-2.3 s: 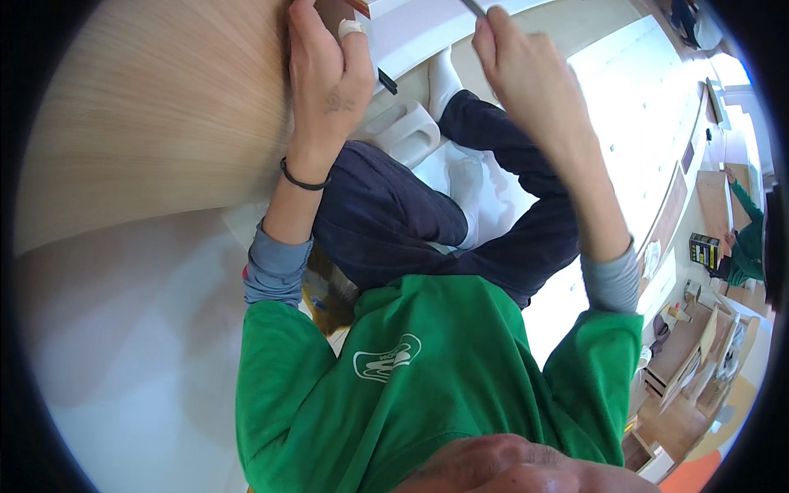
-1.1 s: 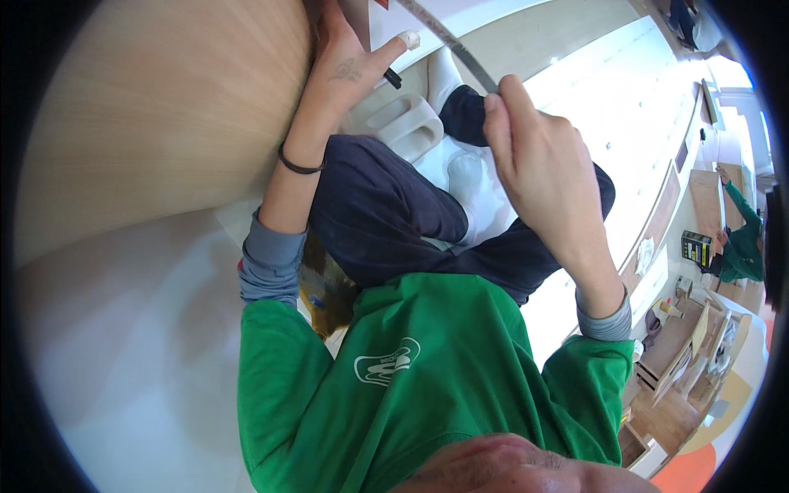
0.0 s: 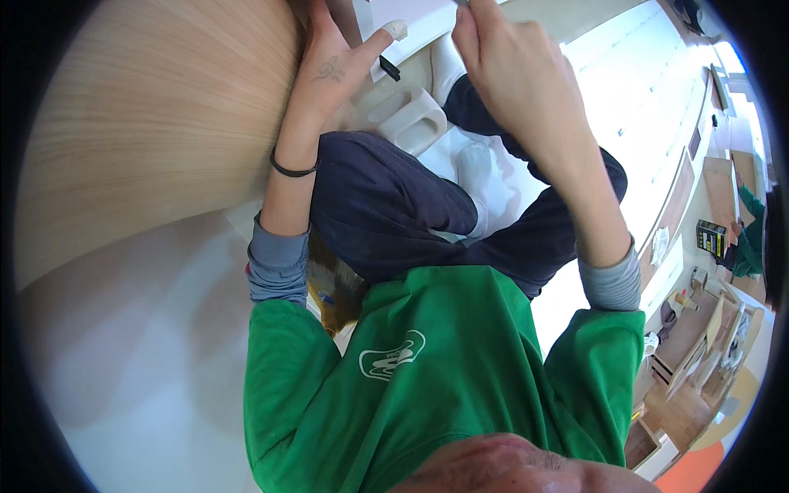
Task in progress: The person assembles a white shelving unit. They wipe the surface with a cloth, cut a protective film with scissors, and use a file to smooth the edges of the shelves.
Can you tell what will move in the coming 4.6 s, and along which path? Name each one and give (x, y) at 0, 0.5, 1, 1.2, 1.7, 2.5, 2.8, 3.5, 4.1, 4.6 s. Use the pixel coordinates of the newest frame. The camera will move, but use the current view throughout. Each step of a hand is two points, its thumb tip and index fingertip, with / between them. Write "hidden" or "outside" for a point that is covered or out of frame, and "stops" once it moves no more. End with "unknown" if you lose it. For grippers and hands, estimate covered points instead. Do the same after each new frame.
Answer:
metal file with yellow and black handle: (462, 2) (443, 27) (477, 15) (449, 33) (469, 3) (497, 40) (499, 42) (504, 46) outside (487, 33)
left hand: (398, 29)/outside (393, 34)/outside (392, 31)/outside (388, 32)/outside (371, 33)/outside (369, 23)/outside (363, 7)/outside outside unknown
right hand: (461, 23)/(482, 31) (456, 57)/(473, 54) (480, 45)/(499, 50) (454, 60)/(476, 66) (468, 20)/(488, 23) (503, 64)/(512, 62) outside/(535, 11) (510, 79)/(528, 88) (502, 13)/(520, 27) (534, 133)/(520, 69)

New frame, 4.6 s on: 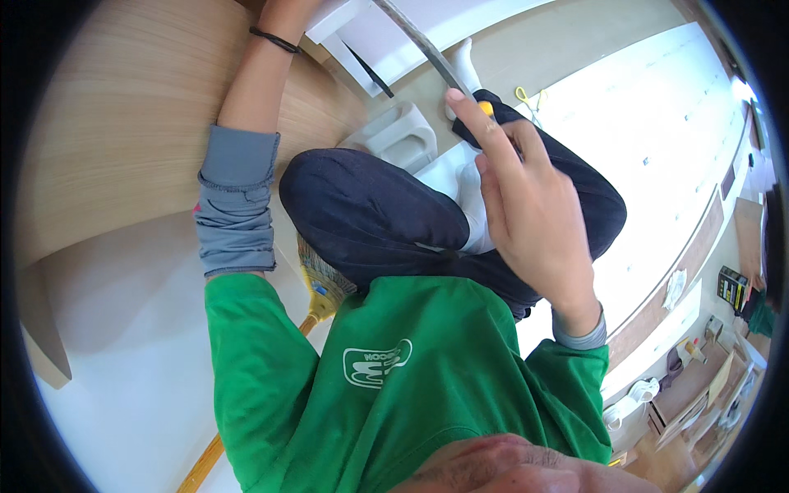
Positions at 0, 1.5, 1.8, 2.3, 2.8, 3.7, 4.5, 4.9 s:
metal file with yellow and black handle: (434, 58) (446, 32) (402, 66) (431, 16) (385, 71) (438, 28) outside (570, 49)
right hand: (490, 163)/(466, 95) (479, 123)/(469, 55) (445, 169)/(432, 97) (455, 103)/(449, 31) (445, 168)/(417, 101) (484, 121)/(463, 57) (501, 77)/(495, 18) (554, 126)/(582, 92)

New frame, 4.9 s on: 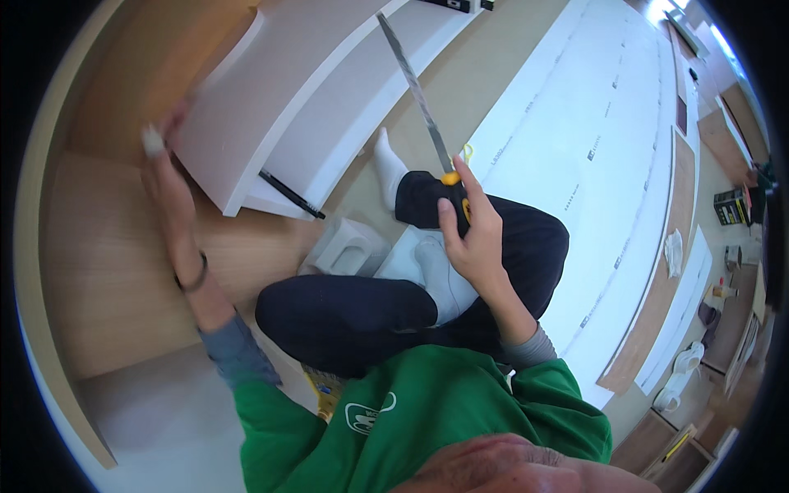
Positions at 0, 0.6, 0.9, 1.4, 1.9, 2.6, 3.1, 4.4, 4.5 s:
metal file with yellow and black handle: (429, 123) (404, 179) (390, 187) (405, 185) (398, 184) (629, 164) hidden (548, 246) (548, 246)
left hand: (152, 122)/(180, 101) (195, 192)/(207, 172) (194, 229)/(206, 195) (194, 241)/(207, 198) (195, 249)/(209, 203) (227, 246)/(224, 223) (242, 236)/(230, 203) (556, 340)/(567, 320) (590, 342)/(597, 322)
right hand: (445, 201)/(454, 158) (439, 253)/(442, 213) (428, 257)/(431, 217) (436, 260)/(440, 220) (430, 257)/(434, 217) (611, 203)/(620, 191) (531, 250)/(542, 243) (602, 264)/(613, 270) (619, 254)/(625, 262)

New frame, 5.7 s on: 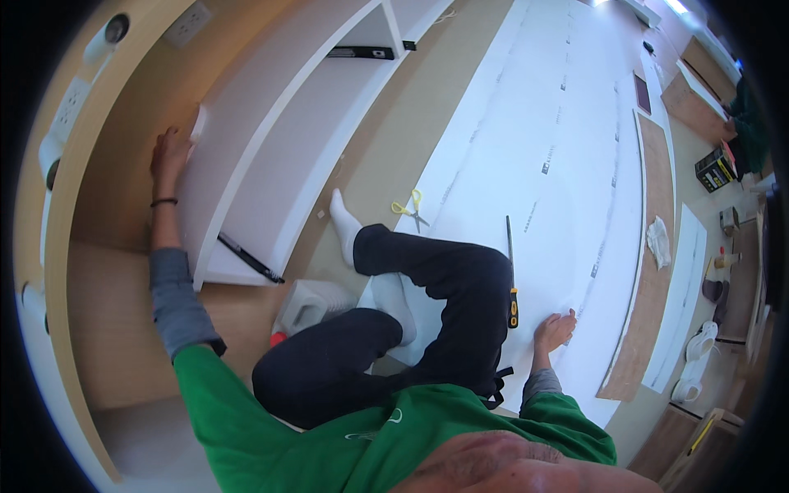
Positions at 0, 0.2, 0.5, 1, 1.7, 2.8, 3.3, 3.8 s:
left hand: (188, 141)/(175, 128) (178, 147)/(168, 130) (179, 142)/(177, 129) (179, 130)/(178, 127) (253, 36)/(254, 32) (126, 182)/(123, 187) (150, 221)/(146, 223) (142, 211)/(140, 212)

